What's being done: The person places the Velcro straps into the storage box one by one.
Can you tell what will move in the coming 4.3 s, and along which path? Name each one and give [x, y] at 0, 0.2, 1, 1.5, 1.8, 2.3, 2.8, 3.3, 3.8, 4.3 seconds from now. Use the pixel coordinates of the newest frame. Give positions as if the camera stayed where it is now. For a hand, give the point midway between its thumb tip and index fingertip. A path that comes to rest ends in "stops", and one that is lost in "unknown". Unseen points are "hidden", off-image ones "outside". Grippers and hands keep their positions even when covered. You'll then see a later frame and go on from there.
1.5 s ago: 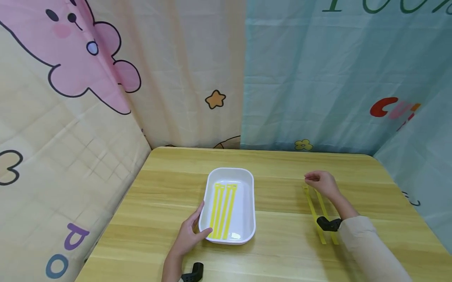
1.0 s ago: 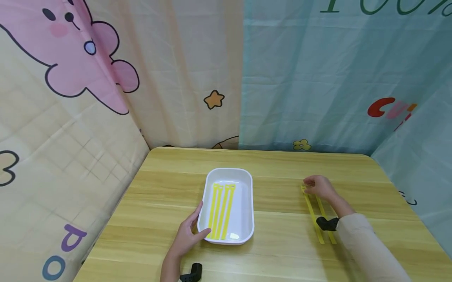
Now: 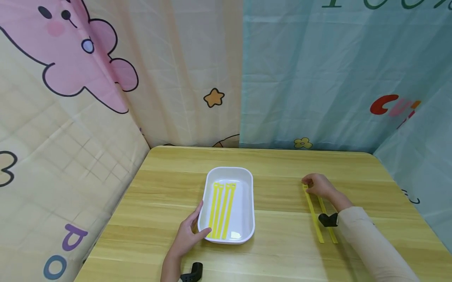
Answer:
yellow Velcro strap: [313, 213] [314, 213] [313, 207] [314, 202] [313, 198] [313, 191] [311, 175] [298, 170] [275, 168] [253, 179]
right hand: [304, 188] [304, 188] [307, 178] [311, 173] [311, 170] [313, 165] [314, 154] [303, 149] [283, 147] [261, 155]

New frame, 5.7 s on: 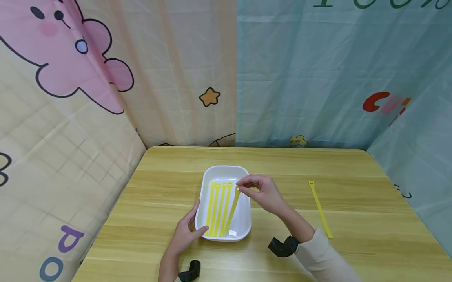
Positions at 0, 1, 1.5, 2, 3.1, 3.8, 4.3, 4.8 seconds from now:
right hand: [236, 188] [236, 183] [234, 182] [235, 182] [234, 182] [250, 179] [267, 176] [286, 179]

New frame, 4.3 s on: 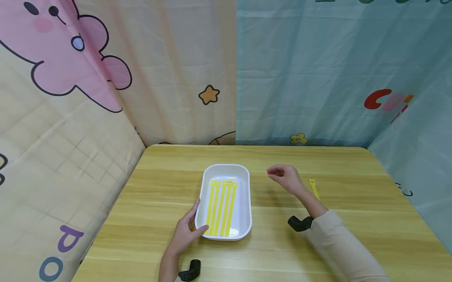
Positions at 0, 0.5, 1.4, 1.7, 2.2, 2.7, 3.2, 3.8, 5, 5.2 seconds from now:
yellow Velcro strap: [317, 197] [317, 197] [317, 197] [317, 197] [317, 197] [324, 209] [325, 206] [327, 199] [337, 187] [342, 188]
right hand: [268, 175] [287, 178] [311, 178] [314, 179] [312, 182] [312, 184] [313, 178] [318, 171] [328, 163] [330, 161]

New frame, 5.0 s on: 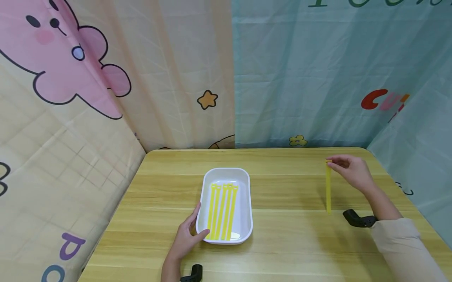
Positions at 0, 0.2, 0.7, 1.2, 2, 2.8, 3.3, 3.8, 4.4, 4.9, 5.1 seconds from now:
yellow Velcro strap: [328, 186] [330, 186] [325, 181] [308, 176] [284, 171] [253, 179] [243, 191] [240, 205] [240, 211] stops
right hand: [326, 163] [328, 162] [325, 157] [311, 153] [286, 149] [256, 156] [244, 169] [242, 182] [241, 187] stops

